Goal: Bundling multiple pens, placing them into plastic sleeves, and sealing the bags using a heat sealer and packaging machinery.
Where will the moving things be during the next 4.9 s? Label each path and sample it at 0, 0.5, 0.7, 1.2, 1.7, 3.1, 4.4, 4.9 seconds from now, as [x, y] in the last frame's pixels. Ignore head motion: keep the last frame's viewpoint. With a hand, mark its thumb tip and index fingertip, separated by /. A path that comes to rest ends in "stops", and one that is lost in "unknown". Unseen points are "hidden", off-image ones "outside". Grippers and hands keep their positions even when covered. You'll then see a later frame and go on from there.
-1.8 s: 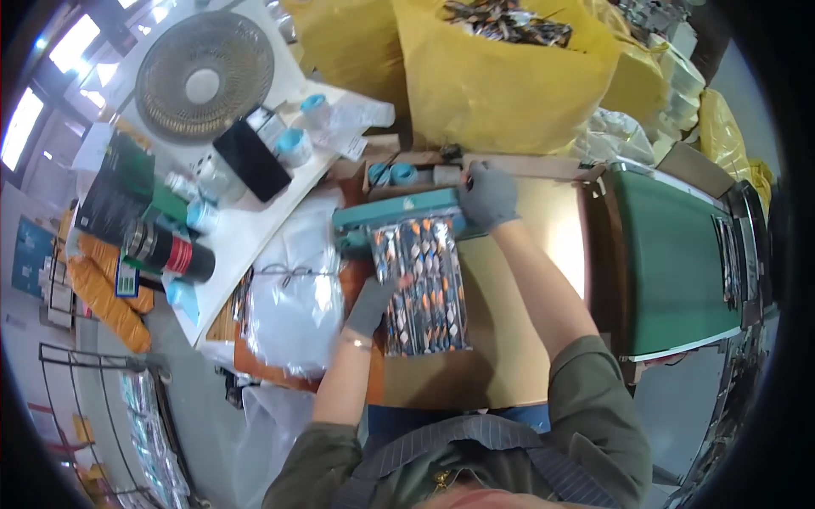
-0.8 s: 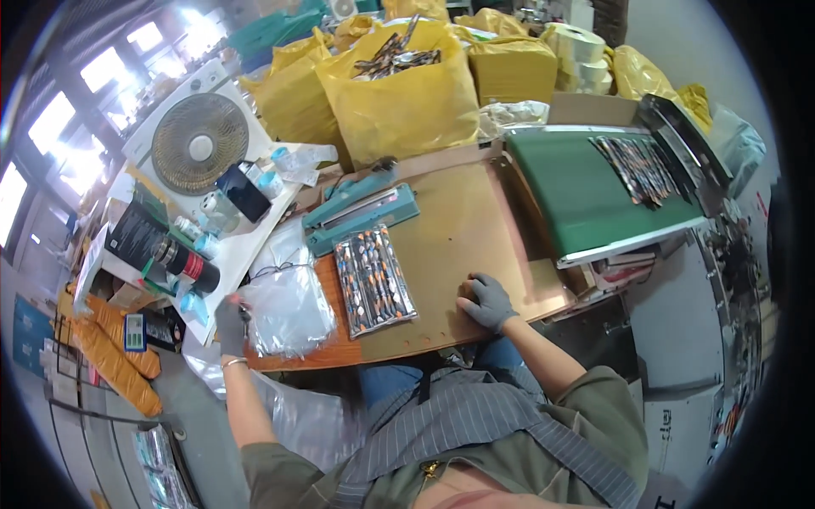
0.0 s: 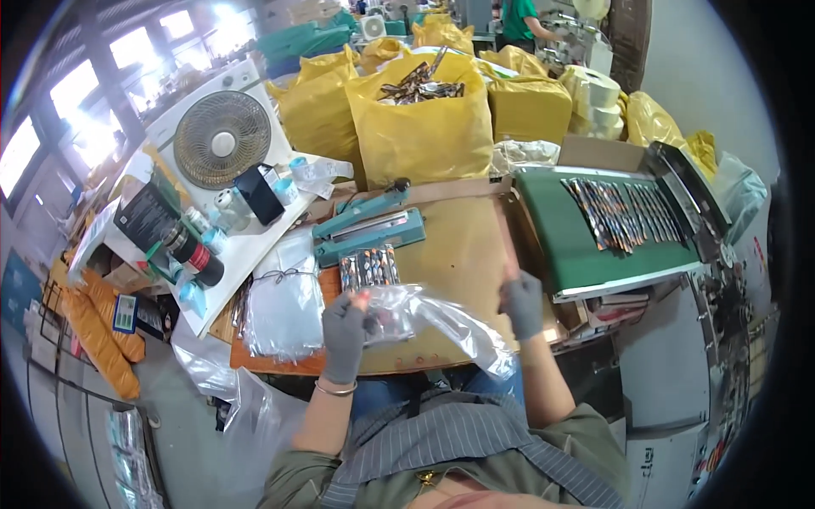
clear plastic sleeve: [427, 318] [425, 317] [432, 353] [437, 338] [429, 310] [524, 358] [487, 384] [488, 395]
loose patterned wrappers: hidden hidden hidden hidden hidden [531, 290] [440, 282] [474, 314]
left hand: [362, 293]/[370, 310] [405, 309]/[417, 314] [367, 317]/[382, 310] [408, 296]/[418, 295] [359, 278]/[374, 253] [517, 335]/[512, 345] [447, 333]/[459, 348] [444, 331]/[454, 355]
right hand: [509, 265]/[506, 294] [472, 293]/[481, 304] [476, 289]/[483, 303] [421, 327]/[427, 332] [477, 305]/[478, 299] [594, 259]/[585, 257] [454, 281]/[441, 281] [493, 252]/[490, 274]

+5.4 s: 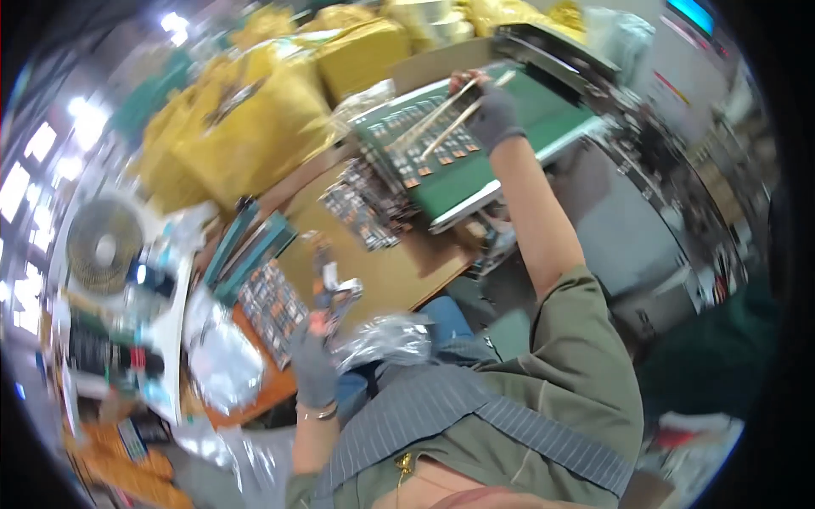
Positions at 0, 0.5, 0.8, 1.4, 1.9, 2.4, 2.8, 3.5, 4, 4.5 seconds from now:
clear plastic sleeve: [385, 341] [303, 319] [354, 302] [330, 368] [193, 407] [177, 393] [276, 325] [282, 246] [266, 261] [282, 318]
bundle of patterned packets: [367, 204] [367, 204] [367, 204] [367, 204] [367, 204] [367, 204] [366, 208] [339, 239] [308, 256] [355, 352]
loose patterned wrappers: [331, 282] [310, 276] [298, 272] [233, 50] hidden hidden hidden hidden hidden hidden
left hand: [316, 319]/[328, 313] [260, 300]/[282, 285] [311, 280]/[321, 273] [286, 398]/[287, 371] [201, 397]/[198, 397] [204, 397]/[202, 399] [315, 282]/[313, 286] [323, 218]/[329, 222] [333, 287]/[311, 246] [259, 316]/[274, 301]
right hand: [476, 73]/[466, 73] [672, 207]/[673, 204] [666, 209]/[673, 208] [241, 71]/[241, 61] [340, 235]/[340, 229] [360, 243]/[359, 237] [348, 185]/[366, 155] [330, 218]/[327, 225] [295, 282]/[292, 226] [309, 304]/[294, 306]

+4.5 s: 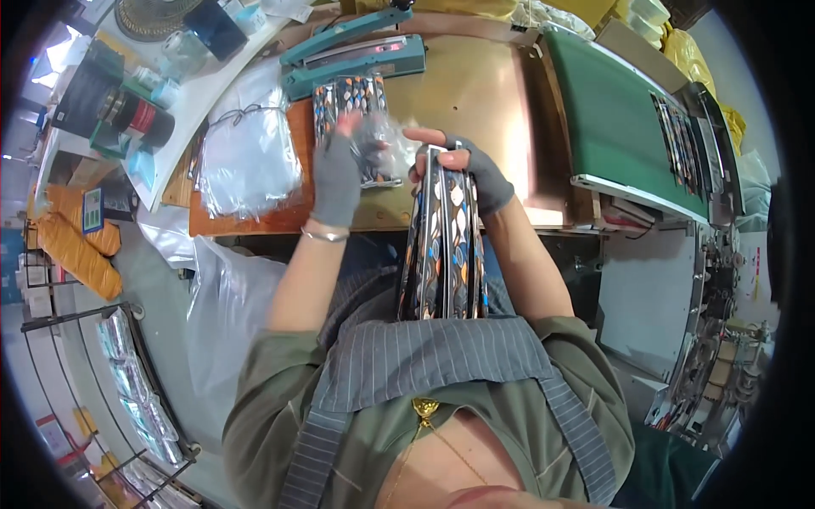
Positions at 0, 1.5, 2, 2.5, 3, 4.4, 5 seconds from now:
teal heat sealer arm: [344, 33] [344, 33] [344, 33] [344, 33] [344, 57] [346, 37] [346, 37]
filled pack of patterned packets: [350, 121] [350, 121] [350, 121] [350, 121] hidden [218, 342] [238, 321]
clear plastic sleeve: [385, 146] [470, 90] [483, 111] [381, 119] [366, 122] [217, 339] [227, 318]
bundle of patterned packets: [444, 239] [464, 96] [474, 119] [382, 132] [369, 131] [221, 336] [230, 316]
large clear plastic sack: [232, 312] [232, 312] [232, 312] [232, 312] [232, 312] [265, 328] [253, 334]
left hand: [361, 127]/[385, 121] [448, 26]/[442, 35] [441, 56]/[446, 59] [382, 105]/[372, 83] [354, 97]/[350, 95] [219, 365]/[222, 369] [213, 363]/[231, 369]
right hand: [444, 156]/[409, 142] [523, 82]/[525, 81] [563, 71]/[567, 59] [409, 16]/[426, 19] [402, 27]/[409, 27] [235, 321]/[205, 314] [233, 300]/[216, 290]

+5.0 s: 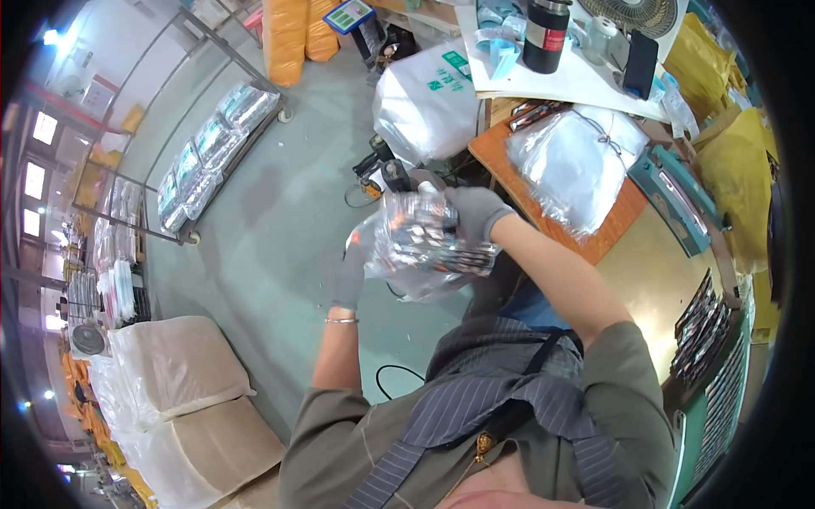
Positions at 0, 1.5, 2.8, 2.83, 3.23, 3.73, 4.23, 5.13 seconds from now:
large clear plastic sack: [410, 261] [439, 213] stops
clear plastic sleeve: hidden [572, 185] [677, 261] [677, 261] [674, 265] [716, 239] [706, 282] [673, 362]
bundle of patterned packets: [700, 333] [700, 333] [685, 315] [684, 315] [671, 305] [710, 292] [641, 357] [663, 361]
left hand: [353, 239]/[356, 259] [573, 175]/[568, 170] [688, 309]/[685, 268] [691, 314]/[686, 273] [694, 288]/[674, 294] [693, 313]/[709, 275] [656, 316]/[652, 333] [675, 326]/[672, 318]
right hand: [453, 229]/[445, 205] [613, 370]/[616, 360] [732, 345]/[734, 360] [726, 349]/[729, 364] [687, 295]/[683, 306] [700, 315]/[729, 287] [682, 313]/[670, 301] [672, 336]/[673, 333]

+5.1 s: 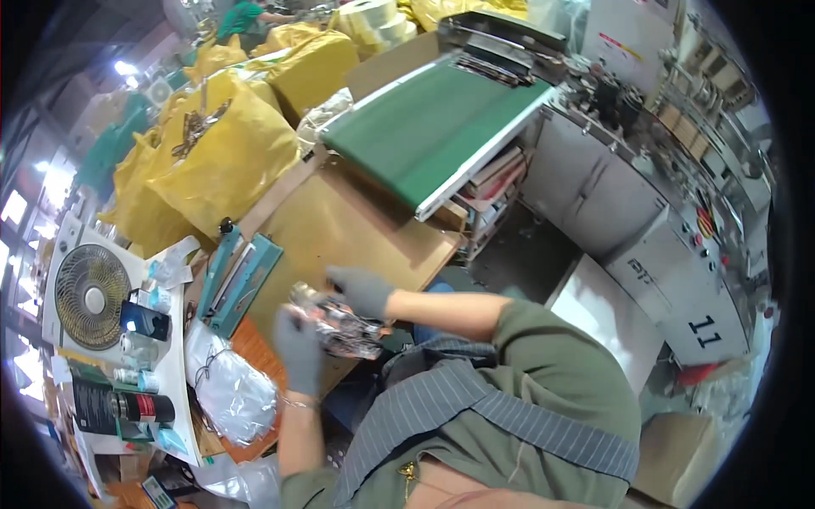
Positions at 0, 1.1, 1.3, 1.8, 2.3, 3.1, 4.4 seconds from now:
teal heat sealer arm: [216, 272] [216, 272] [216, 272] [218, 276] [219, 295] [212, 279] [212, 279]
clear plastic sleeve: [334, 321] [272, 266] [245, 302] [287, 315] [264, 327] [265, 348] [265, 348]
bundle of patterned packets: [341, 326] [276, 272] [246, 304] [289, 320] [265, 327] [265, 348] [265, 348]
bundle of patterned packets: [492, 69] [492, 69] [492, 69] [492, 69] [492, 69] [380, 164] [304, 282]
left hand: [312, 311]/[305, 320] [232, 269]/[239, 273] [221, 271]/[231, 268] [264, 302]/[264, 298] [232, 317]/[240, 311] [370, 144]/[356, 165] [307, 301]/[295, 303]
right hand: [329, 297]/[331, 289] [285, 208]/[292, 206] [257, 268]/[257, 243] [222, 218]/[233, 213] [233, 249]/[239, 245] [384, 146]/[405, 136] [415, 265]/[412, 266]

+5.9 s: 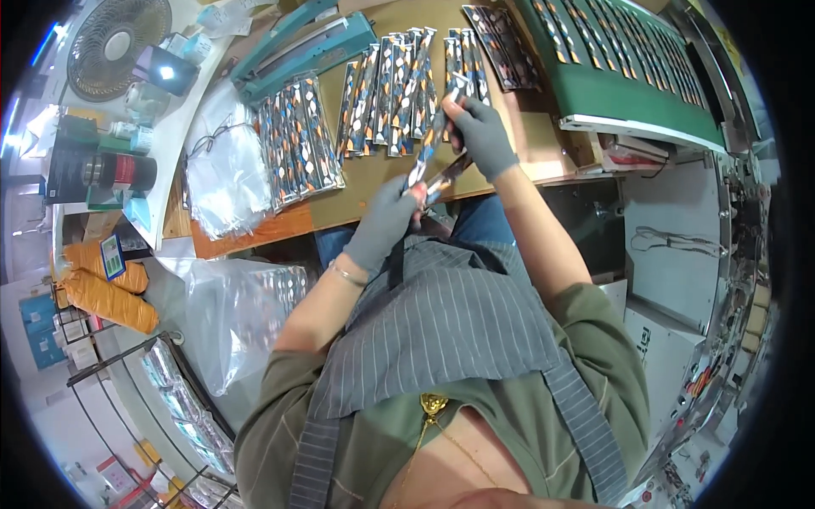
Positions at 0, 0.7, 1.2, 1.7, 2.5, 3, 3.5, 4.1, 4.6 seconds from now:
single patterned packet: [448, 176] [451, 173] [454, 170] [454, 170] [454, 170] [437, 149] [320, 100] stops
single patterned packet: [433, 136] [394, 152] [448, 228] [481, 213] hidden hidden hidden hidden hidden
left hand: [423, 190]/[423, 201] [383, 204]/[395, 221] [417, 252]/[413, 284] [450, 242]/[450, 266] [453, 137]/[431, 130] [409, 188]/[398, 190] [146, 326]/[181, 323] [121, 355]/[174, 367] [396, 100]/[383, 107]
right hand: [447, 104]/[450, 121] [448, 170]/[438, 186] [465, 213]/[463, 230] [675, 172]/[673, 164] [693, 262]/[696, 255] [465, 97]/[472, 107] [471, 84]/[477, 94] [478, 75]/[488, 71] [463, 95]/[476, 100]

